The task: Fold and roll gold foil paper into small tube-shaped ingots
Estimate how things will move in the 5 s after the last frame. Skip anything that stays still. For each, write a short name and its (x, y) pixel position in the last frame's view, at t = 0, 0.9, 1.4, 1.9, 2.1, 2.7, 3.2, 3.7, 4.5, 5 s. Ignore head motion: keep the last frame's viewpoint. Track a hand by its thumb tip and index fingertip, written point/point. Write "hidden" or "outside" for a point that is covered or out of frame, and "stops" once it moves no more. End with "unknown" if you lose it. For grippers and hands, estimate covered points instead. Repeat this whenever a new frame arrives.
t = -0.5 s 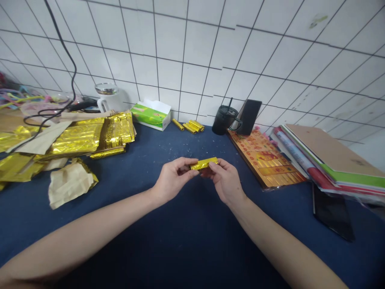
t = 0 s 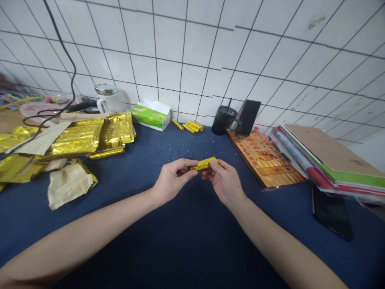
gold foil paper tube: (203, 165) (203, 165) (202, 165) (201, 167) (202, 167) (202, 165) (203, 166) (201, 165) (196, 171) (193, 174)
left hand: (196, 172)/(198, 165) (195, 173)/(197, 165) (191, 169)/(195, 165) (188, 173)/(197, 167) (189, 172)/(198, 168) (192, 169)/(198, 168) (195, 174)/(201, 166) (195, 172)/(199, 168) (192, 172)/(197, 170) (187, 173)/(196, 172)
right hand: (211, 161)/(210, 164) (209, 162)/(210, 165) (208, 165)/(208, 166) (208, 165)/(209, 167) (209, 164)/(210, 166) (211, 161)/(210, 154) (212, 160)/(211, 158) (198, 175)/(204, 156) (195, 178)/(195, 162) (199, 174)/(193, 171)

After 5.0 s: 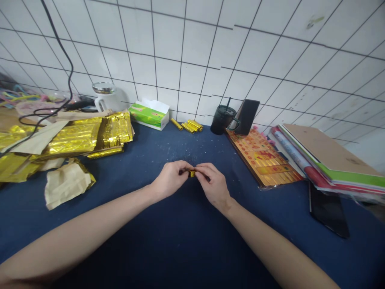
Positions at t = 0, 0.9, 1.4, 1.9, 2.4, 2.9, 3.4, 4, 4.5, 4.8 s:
left hand: (186, 172)/(194, 171) (187, 174)/(190, 170) (191, 175)/(192, 170) (188, 175)/(193, 173) (189, 176)/(194, 172) (188, 175)/(192, 174) (194, 174)/(194, 172) (186, 165)/(183, 161) (187, 163)/(183, 165) (187, 165)/(186, 164)
right hand: (198, 173)/(191, 170) (194, 178)/(189, 173) (195, 176)/(191, 172) (194, 176)/(190, 175) (195, 176)/(189, 174) (196, 174)/(192, 174) (198, 174)/(196, 171) (201, 169)/(200, 166) (198, 174)/(192, 166) (198, 175)/(190, 167)

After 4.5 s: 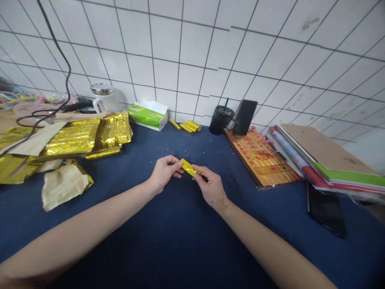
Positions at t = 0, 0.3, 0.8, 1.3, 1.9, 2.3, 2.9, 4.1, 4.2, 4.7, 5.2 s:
gold foil paper tube: (188, 168) (188, 168) (189, 172) (189, 172) (189, 176) (188, 163) (191, 168) (196, 177) (196, 177) (194, 178) (194, 175)
left hand: (185, 163)/(181, 165) (185, 166)/(184, 165) (184, 171)/(183, 169) (189, 174)/(186, 173) (188, 174)/(188, 170) (179, 162)/(178, 159) (182, 167)/(185, 165) (193, 182)/(199, 173) (192, 182)/(199, 174) (192, 180)/(198, 176) (191, 180)/(197, 176)
right hand: (196, 175)/(190, 166) (195, 176)/(188, 167) (193, 178)/(189, 167) (194, 175)/(189, 172) (192, 178)/(187, 175) (201, 167)/(203, 164) (202, 164)/(200, 168) (202, 167)/(203, 168) (201, 167)/(204, 169) (199, 171)/(202, 168) (197, 172)/(198, 172)

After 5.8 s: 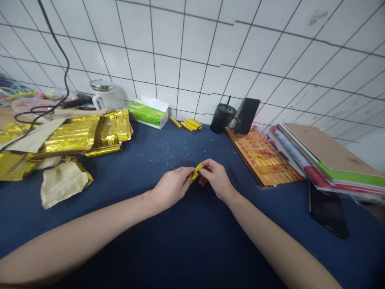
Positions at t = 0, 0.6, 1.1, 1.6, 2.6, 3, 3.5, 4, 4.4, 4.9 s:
gold foil paper tube: (195, 173) (194, 170) (193, 172) (191, 172) (192, 167) (195, 168) (197, 169) (193, 161) (192, 161) (191, 164)
left hand: (189, 178)/(197, 172) (189, 176)/(196, 168) (189, 174)/(196, 169) (187, 172)/(195, 167) (192, 172)/(194, 165) (193, 174)/(198, 165) (195, 178)/(200, 166) (188, 161)/(180, 158) (187, 159)/(183, 157) (186, 161)/(183, 163)
right hand: (199, 170)/(200, 169) (201, 167)/(202, 168) (194, 171)/(198, 176) (193, 172)/(194, 176) (201, 166)/(202, 168) (204, 165)/(205, 166) (206, 162)/(205, 167) (204, 165)/(202, 167) (200, 167)/(197, 170) (203, 165)/(205, 160)

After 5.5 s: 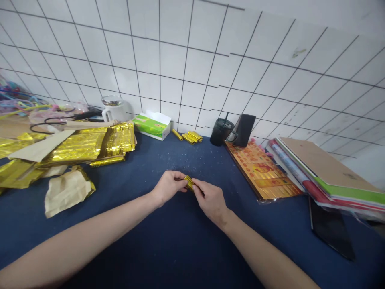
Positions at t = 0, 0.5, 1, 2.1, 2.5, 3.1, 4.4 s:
gold foil paper tube: (189, 182) (190, 187) (190, 189) (194, 206) (197, 206) (197, 206) (189, 176)
left hand: (190, 183)/(191, 183) (188, 185)/(189, 186) (190, 188)/(190, 189) (194, 193)/(191, 191) (194, 193)/(191, 192) (192, 191)/(191, 192) (181, 173)/(176, 172)
right hand: (195, 187)/(188, 181) (196, 190)/(185, 183) (195, 188)/(192, 191) (193, 187)/(196, 189) (193, 186)/(195, 189) (193, 187)/(194, 189) (198, 180)/(198, 183)

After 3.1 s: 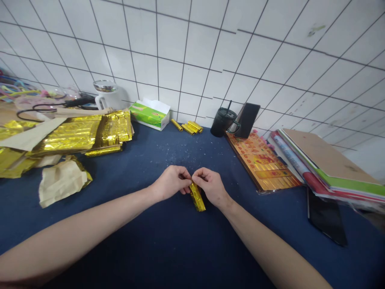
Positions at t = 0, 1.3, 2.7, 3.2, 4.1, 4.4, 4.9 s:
gold foil paper tube: (197, 197) (189, 167) (197, 171) (195, 173) (193, 174) (191, 179) (191, 176)
left hand: (192, 182)/(191, 183) (180, 164)/(175, 162) (188, 172)/(193, 169) (186, 175)/(196, 171) (191, 176)/(195, 171) (192, 178)/(195, 176) (192, 169)/(194, 169)
right hand: (193, 178)/(194, 180) (198, 171)/(198, 174) (206, 167)/(211, 172) (204, 168)/(208, 174) (203, 170)/(208, 175) stops

